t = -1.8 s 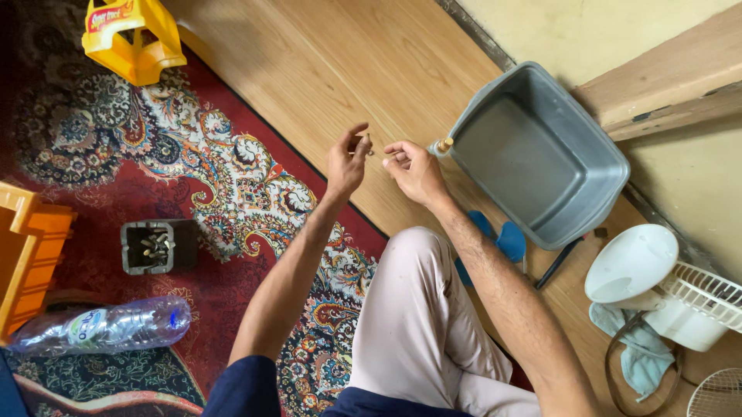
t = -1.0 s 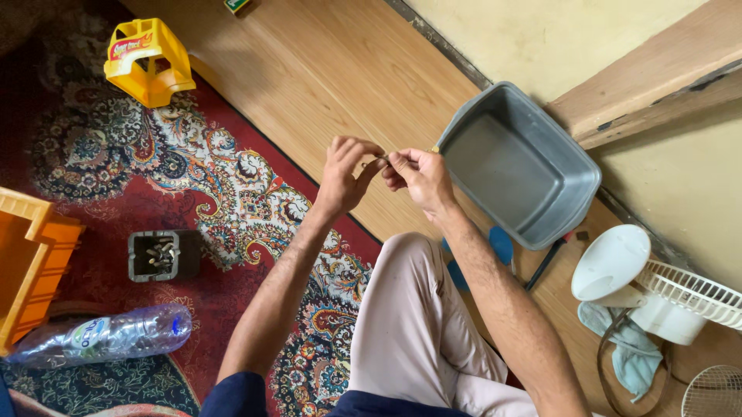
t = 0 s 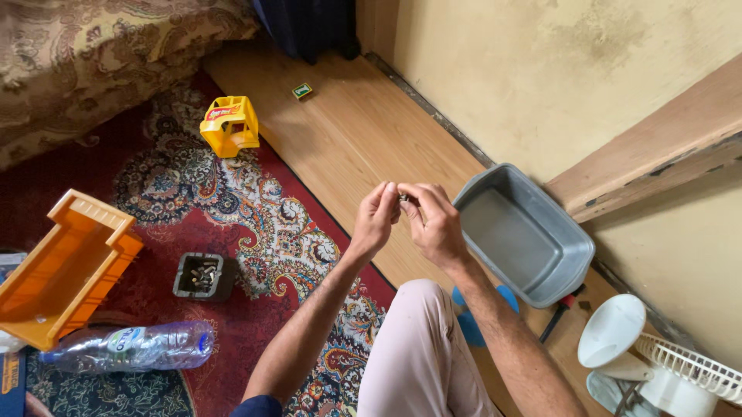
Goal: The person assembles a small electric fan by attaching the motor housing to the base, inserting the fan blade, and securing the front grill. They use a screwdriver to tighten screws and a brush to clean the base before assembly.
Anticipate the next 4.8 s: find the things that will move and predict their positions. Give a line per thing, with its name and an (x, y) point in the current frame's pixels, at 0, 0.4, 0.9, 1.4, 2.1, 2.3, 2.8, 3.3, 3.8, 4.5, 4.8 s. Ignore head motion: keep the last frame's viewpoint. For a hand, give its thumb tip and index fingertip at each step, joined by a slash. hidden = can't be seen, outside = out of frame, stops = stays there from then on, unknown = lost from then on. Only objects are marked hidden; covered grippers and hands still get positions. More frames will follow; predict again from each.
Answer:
small metal bolt: (402, 197) (436, 201) (536, 287) (603, 386) (639, 393) (652, 395) (692, 403) (671, 341) (720, 316) (736, 281) hidden
light blue cloth: (614, 396) (614, 396) (614, 396) (614, 396) (645, 411) outside outside outside outside outside outside
left hand: (391, 186)/(399, 200) (429, 199)/(426, 216) (516, 297)/(503, 290) (573, 370)/(563, 358) (588, 398)/(580, 383) (597, 405)/(590, 389) (634, 376)/(623, 353) (633, 343)/(642, 326) (664, 310)/(676, 287) (726, 279)/(732, 274) (711, 288)/(737, 285)
right hand: (404, 200)/(404, 190) (444, 191)/(445, 196) (543, 284)/(542, 289) (617, 391)/(611, 387) (622, 405)/(627, 402) outside/(662, 415) (707, 406)/(702, 403) (689, 352)/(674, 338) (725, 325)/(731, 309) (735, 285)/outside (740, 279)/(698, 293)

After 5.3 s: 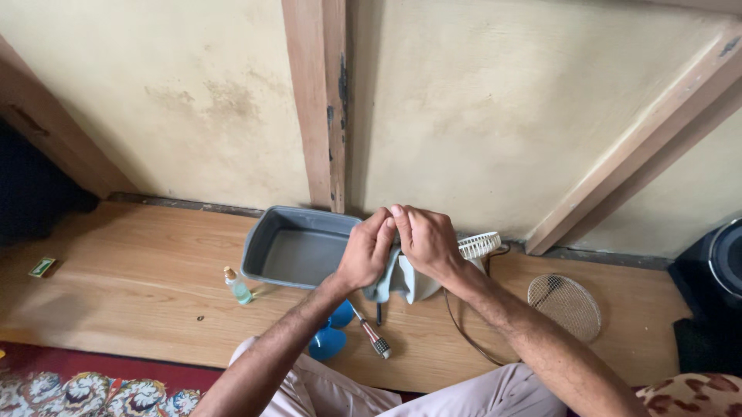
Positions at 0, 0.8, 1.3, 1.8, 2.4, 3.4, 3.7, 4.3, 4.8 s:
small metal bolt: hidden (467, 229) hidden hidden hidden (568, 227) (570, 227) (573, 226) (575, 225)
light blue cloth: (390, 273) (457, 248) (518, 286) (531, 285) (527, 278) (537, 271) (552, 270) (540, 268) (537, 264)
left hand: (393, 223)/(391, 229) (465, 236)/(458, 226) (537, 239)/(528, 238) (551, 225)/(555, 241) (555, 236)/(551, 241) (569, 220)/(555, 229) (580, 220)/(569, 221) (575, 228)/(553, 232) (566, 207)/(546, 228)
right hand: (395, 210)/(398, 222) (475, 220)/(473, 248) (541, 230)/(524, 247) (556, 238)/(565, 239) (561, 240)/(559, 244) (568, 231)/(572, 222) (573, 227)/(565, 234) (575, 222)/(561, 241) (579, 233)/(577, 237)

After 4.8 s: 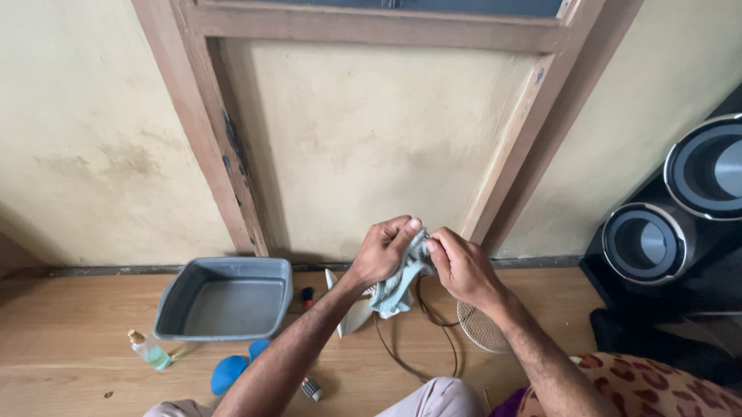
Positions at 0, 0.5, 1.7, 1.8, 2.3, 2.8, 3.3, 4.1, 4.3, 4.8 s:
small metal bolt: (427, 237) (435, 226) hidden hidden hidden hidden (449, 242) (443, 247) stops
light blue cloth: (399, 278) (418, 261) (414, 268) (416, 266) (435, 248) (427, 281) (429, 275) (417, 275) (411, 268) (420, 263)
left hand: (416, 223)/(408, 244) (412, 226)/(426, 219) (421, 250)/(421, 233) (425, 243)/(423, 226) (441, 237)/(441, 218) (435, 230)/(434, 240) (440, 248)/(437, 249) (425, 249)/(422, 241) (418, 241)/(417, 229) (432, 248)/(429, 237)
right hand: (429, 244)/(432, 248) (433, 238)/(437, 235) (429, 251)/(434, 246) (434, 243)/(442, 242) (450, 235)/(450, 246) (442, 247)/(444, 245) (451, 240)/(450, 241) (449, 250)/(442, 249) (447, 255)/(441, 254) (440, 256)/(443, 243)

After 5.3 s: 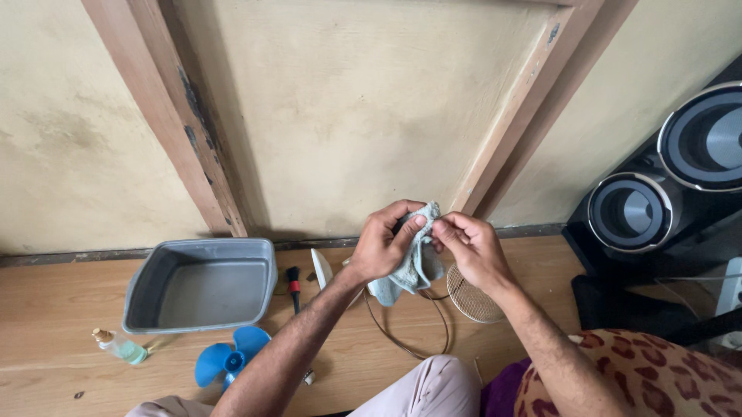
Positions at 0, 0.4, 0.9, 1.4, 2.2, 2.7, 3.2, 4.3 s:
small metal bolt: (437, 225) (444, 218) (453, 211) (462, 203) (453, 268) (440, 270) (398, 274) hidden
light blue cloth: (414, 257) (425, 261) (429, 269) (434, 262) (446, 297) (426, 278) (415, 292) (415, 292)
white fan body with base and rear grill: (359, 290) (359, 290) (359, 290) (359, 290) (359, 290) (359, 290) (359, 290) (390, 266)
left hand: (425, 219)/(430, 211) (438, 228)/(437, 216) (431, 205)/(438, 222) (427, 209)/(435, 217) (445, 276)/(438, 272) (441, 303)/(438, 296) (389, 304)/(385, 298) (350, 297)/(343, 288)
right hand: (439, 225)/(433, 234) (446, 215)/(438, 237) (440, 222)/(447, 221) (469, 207)/(466, 198) (461, 269)/(460, 266) (444, 271)/(438, 267) (399, 280)/(396, 275) (379, 283)/(378, 281)

